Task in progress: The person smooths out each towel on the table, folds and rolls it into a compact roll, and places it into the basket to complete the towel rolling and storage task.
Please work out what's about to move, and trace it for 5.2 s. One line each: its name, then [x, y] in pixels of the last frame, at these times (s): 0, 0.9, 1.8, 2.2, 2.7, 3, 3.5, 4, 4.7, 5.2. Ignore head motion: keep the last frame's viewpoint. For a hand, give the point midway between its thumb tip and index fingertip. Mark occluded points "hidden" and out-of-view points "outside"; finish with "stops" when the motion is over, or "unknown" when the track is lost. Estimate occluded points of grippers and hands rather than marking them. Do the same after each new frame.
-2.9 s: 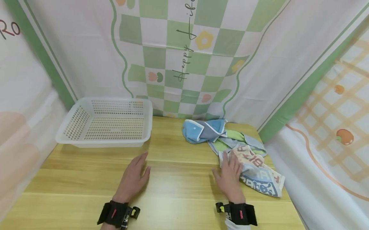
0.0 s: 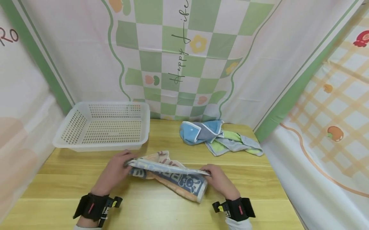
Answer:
white towel with RABBIT lettering: [171, 173] [171, 151] [175, 183] [175, 184] [172, 184] [171, 183] [170, 187] [171, 192] [174, 177] [174, 170]
left hand: [140, 163] [128, 156] [137, 182] [153, 170] [139, 163] [132, 159] [133, 162] [134, 166] [131, 150] [132, 161]
right hand: [206, 175] [237, 140] [231, 191] [216, 177] [215, 181] [218, 164] [215, 163] [221, 169] [230, 152] [232, 161]

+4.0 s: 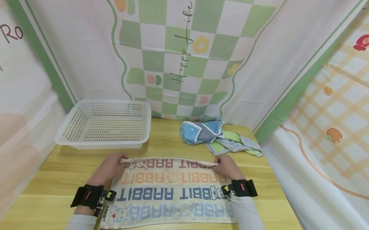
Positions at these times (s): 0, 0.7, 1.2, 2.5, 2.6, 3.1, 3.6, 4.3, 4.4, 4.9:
white towel with RABBIT lettering: [172, 190] [175, 176] [175, 169] [177, 173] [177, 173] [178, 172] [190, 171] [202, 174] stops
left hand: [135, 165] [132, 149] [134, 160] [136, 186] [139, 181] [147, 170] [156, 169] [165, 174] stops
right hand: [221, 169] [230, 152] [232, 161] [229, 184] [228, 180] [223, 179] [233, 178] [254, 176] [259, 177] [262, 183]

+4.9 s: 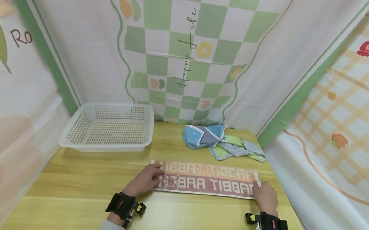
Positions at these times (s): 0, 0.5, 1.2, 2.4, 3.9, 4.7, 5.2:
white towel with RABBIT lettering: [204, 178] [200, 178] [184, 174] [172, 174] [179, 164] [175, 164] [175, 165]
left hand: [167, 178] [177, 170] [187, 174] [154, 173] [182, 189] [172, 192] [173, 187]
right hand: [265, 189] [250, 167] [184, 172] [194, 174] [187, 187] [186, 194] [182, 189]

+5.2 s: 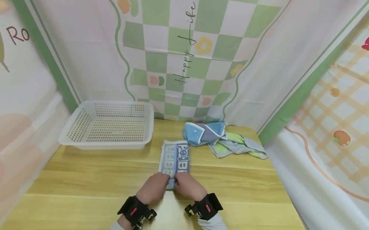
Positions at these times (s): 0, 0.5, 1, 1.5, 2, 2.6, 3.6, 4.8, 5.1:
white towel with RABBIT lettering: [175, 163] [174, 161] [174, 164] [173, 163] [172, 165] [173, 171] [173, 181] [172, 178] [172, 178]
left hand: [173, 185] [176, 181] [174, 179] [175, 177] [175, 175] [174, 178] [176, 179] [174, 181] [175, 182]
right hand: [182, 187] [186, 186] [181, 180] [185, 180] [182, 178] [180, 176] [181, 174] [181, 182] [179, 180]

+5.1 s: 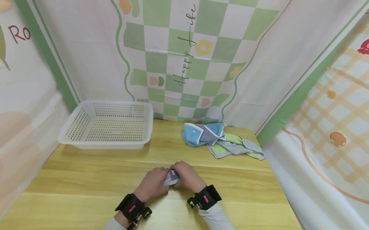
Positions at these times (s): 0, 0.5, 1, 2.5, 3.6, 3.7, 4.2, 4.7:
white towel with RABBIT lettering: [171, 178] [169, 163] [146, 128] [137, 126] [131, 131] stops
blue towel with white trim: [203, 134] [203, 134] [203, 134] [203, 134] [201, 134] [201, 135] [193, 151] [184, 158]
left hand: [173, 181] [172, 169] [150, 135] [147, 133] [177, 149] [180, 150] [189, 147] [166, 147]
right hand: [178, 180] [173, 164] [158, 125] [155, 134] [202, 141] [202, 142] [188, 147] [199, 160]

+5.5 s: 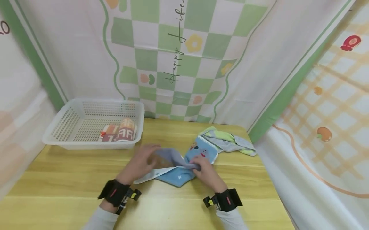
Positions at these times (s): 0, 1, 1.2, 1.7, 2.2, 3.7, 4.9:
blue towel with white trim: [182, 166] [176, 175] [173, 176] [176, 161] [186, 148] [177, 183] [181, 182]
left hand: [165, 156] [160, 169] [153, 168] [144, 141] [147, 152] [155, 152] [141, 155]
right hand: [196, 169] [208, 171] [219, 170] [234, 150] [242, 153] [230, 165] [238, 160]

